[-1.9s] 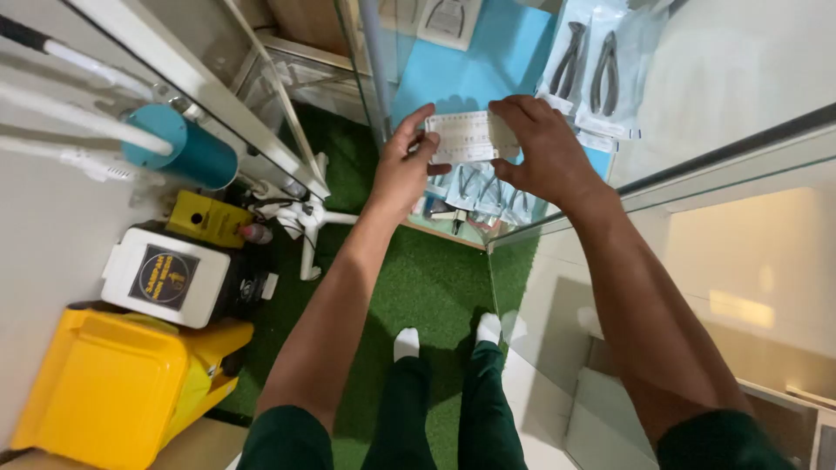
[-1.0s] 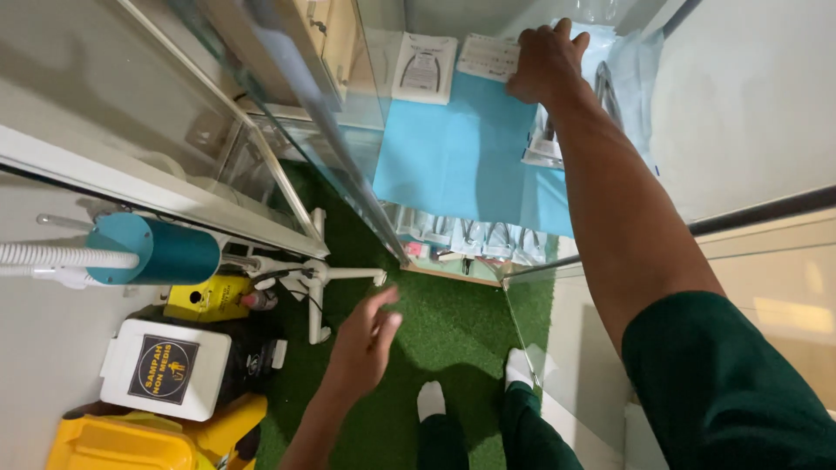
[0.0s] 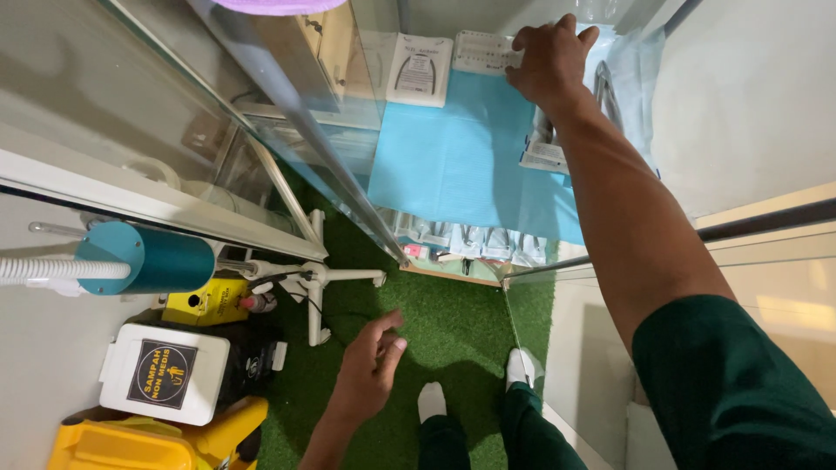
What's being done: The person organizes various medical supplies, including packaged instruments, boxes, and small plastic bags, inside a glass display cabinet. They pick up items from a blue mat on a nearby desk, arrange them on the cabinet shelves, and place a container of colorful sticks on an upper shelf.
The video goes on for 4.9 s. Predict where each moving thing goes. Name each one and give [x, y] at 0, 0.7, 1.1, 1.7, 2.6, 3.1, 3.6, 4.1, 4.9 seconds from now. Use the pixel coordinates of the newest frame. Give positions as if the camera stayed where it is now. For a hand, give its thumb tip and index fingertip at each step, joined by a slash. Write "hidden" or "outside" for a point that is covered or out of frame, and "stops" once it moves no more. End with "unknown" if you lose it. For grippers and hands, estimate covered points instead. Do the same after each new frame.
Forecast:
white bracket case: [487, 54] [493, 44] [498, 19] [496, 15] [590, 24] hidden hidden hidden hidden
left hand: [400, 343]/[396, 316] [428, 312]/[424, 285] [497, 121]/[486, 85] [492, 103]/[479, 89] [658, 379]/[669, 354] outside outside outside outside
right hand: [511, 72]/[520, 48] [515, 64]/[509, 48] [509, 60]/[509, 31] [504, 56]/[507, 31] [689, 375]/[694, 340] outside outside outside outside

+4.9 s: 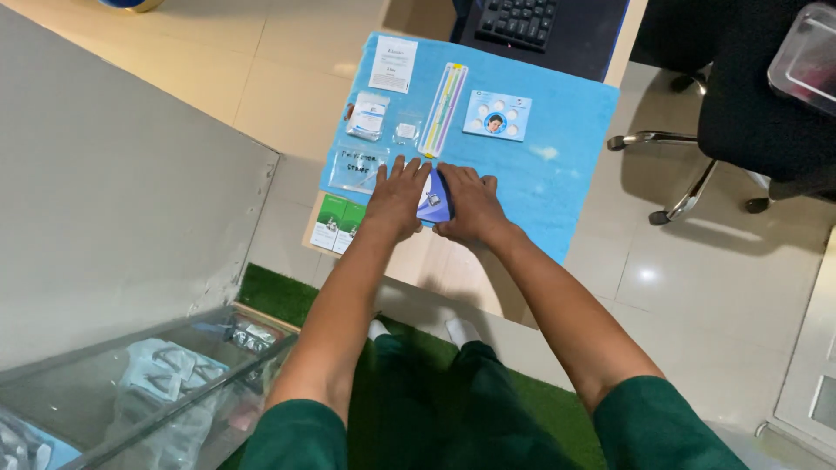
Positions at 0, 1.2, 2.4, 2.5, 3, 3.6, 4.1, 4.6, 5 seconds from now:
white and purple WePass box: [431, 196] [410, 196] [386, 221] [387, 227] [372, 302] outside outside outside outside
light blue box with a face picture: [496, 116] [493, 115] [454, 226] [437, 243] [356, 332] outside outside outside outside
left hand: [417, 229]/[426, 165] [378, 213]/[382, 199] [347, 249]/[334, 217] [348, 255]/[335, 222] [331, 329]/[314, 288] outside outside outside outside
right hand: [439, 233]/[443, 165] [501, 148]/[522, 94] [478, 250]/[501, 187] [466, 264]/[479, 198] [404, 344]/[378, 274] outside outside outside outside

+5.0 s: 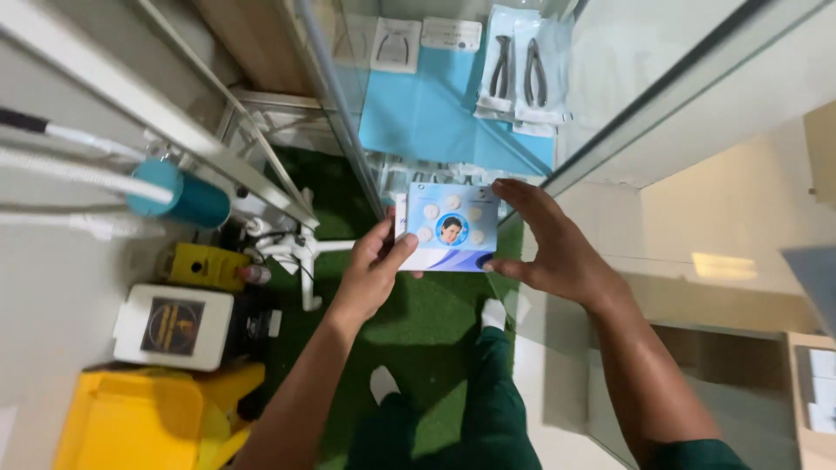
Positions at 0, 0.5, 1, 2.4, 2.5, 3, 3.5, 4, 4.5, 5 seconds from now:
white and purple WePass box: [440, 245] [416, 196] [393, 102] [382, 83] [383, 82] [382, 76] [396, 94] [360, 70] [367, 77] [363, 78]
light blue box with a face picture: [452, 218] [408, 137] [406, 28] [401, 29] [403, 30] [413, 42] [395, 16] [395, 16] [395, 16] [404, 40]
left hand: [415, 238]/[424, 226] [392, 183]/[400, 165] [362, 97]/[354, 88] [430, 109]/[358, 51] [426, 104]/[354, 48] [411, 95]/[352, 34] [395, 125]/[376, 52] [380, 126]/[375, 89] [406, 135]/[389, 116] [401, 111]/[390, 104]
right hand: [489, 273]/[498, 186] [444, 197]/[443, 121] [436, 69]/[429, 7] [430, 63]/[427, 13] [434, 67]/[431, 15] [442, 78]/[438, 33] [403, 64]/[396, 66] [381, 59]/[392, 47] [383, 63]/[397, 54] [424, 48]/[433, 31]

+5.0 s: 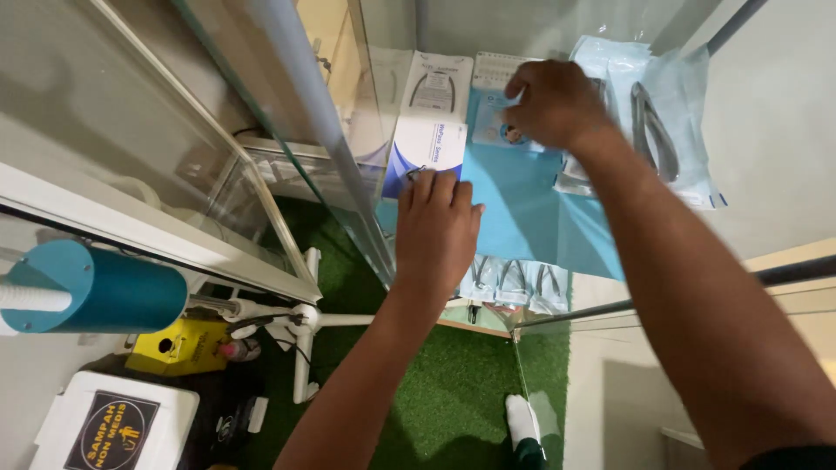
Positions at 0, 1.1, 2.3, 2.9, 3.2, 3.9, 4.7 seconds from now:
white bracket case: [500, 70] [506, 75] [508, 94] stops
white and purple WePass box: [426, 157] [418, 168] [424, 175] [427, 176] [428, 176] [437, 187] [437, 187]
light blue box with a face picture: [504, 120] [504, 121] [512, 120] [515, 121] [516, 123] [500, 144] [500, 144]
left hand: [481, 208]/[467, 198] [505, 194]/[503, 144] [515, 187]/[485, 160] [521, 193]/[492, 165] [523, 197]/[495, 165] [530, 456]/[524, 415] outside
right hand: [505, 119]/[517, 97] [533, 97]/[527, 77] [518, 159]/[526, 96] [519, 161]/[528, 97] [521, 162]/[530, 99] [587, 418]/[592, 391] outside

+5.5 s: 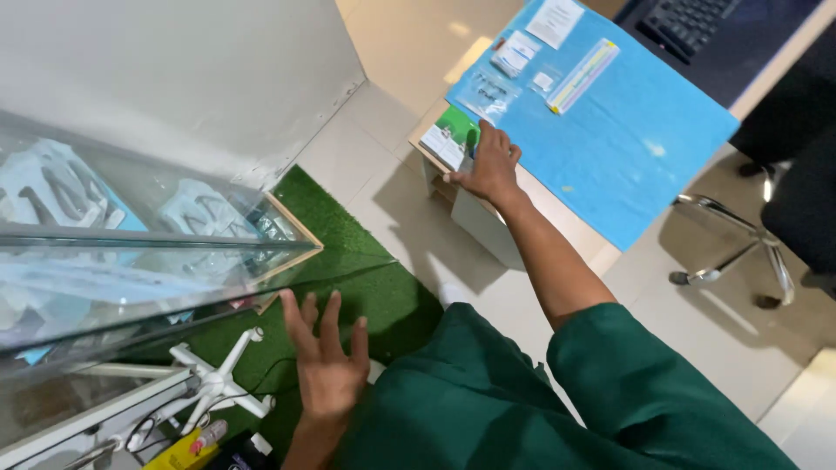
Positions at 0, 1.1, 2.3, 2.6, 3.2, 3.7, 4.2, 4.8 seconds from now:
stack of green and white packets: [451, 137] [438, 137] [285, 374] outside outside outside outside outside
left hand: [362, 322]/[336, 294] [337, 297]/[323, 281] [256, 350]/[309, 326] outside/[181, 435] outside outside outside outside
right hand: [448, 177]/[483, 122] [434, 160]/[448, 111] [319, 417]/[278, 363] outside outside outside outside outside

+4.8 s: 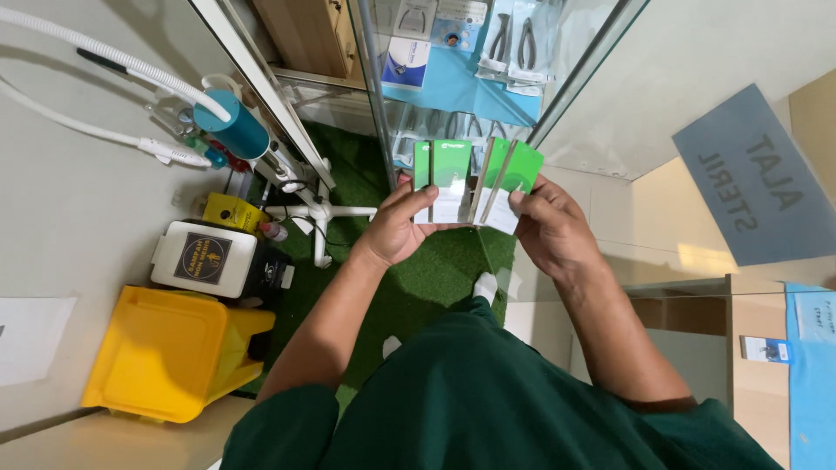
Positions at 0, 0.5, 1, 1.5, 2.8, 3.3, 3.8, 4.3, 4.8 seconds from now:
stack of green and white packets: [443, 181] [454, 190] [449, 182] [394, 149] [417, 19] outside [432, 12] [445, 15] [451, 21]
green and white packet: hidden hidden [473, 180] [455, 48] outside stops
green and white packet: hidden hidden hidden hidden [450, 20] [481, 10] [471, 11] outside outside
left hand: [432, 189]/[456, 170] [445, 204]/[455, 186] [458, 202]/[462, 180] [405, 156]/[406, 140] [425, 24]/[432, 24] [428, 7]/outside [433, 22]/[438, 14] [446, 27]/[450, 20] [451, 37]/[453, 31]
right hand: [514, 194]/[501, 171] [493, 204]/[482, 182] [474, 186]/[474, 177] [465, 51]/[473, 38] [457, 12]/[455, 12] [489, 6]/[498, 2] [479, 13]/[480, 6] [473, 15]/[471, 17] [458, 39]/[476, 18]

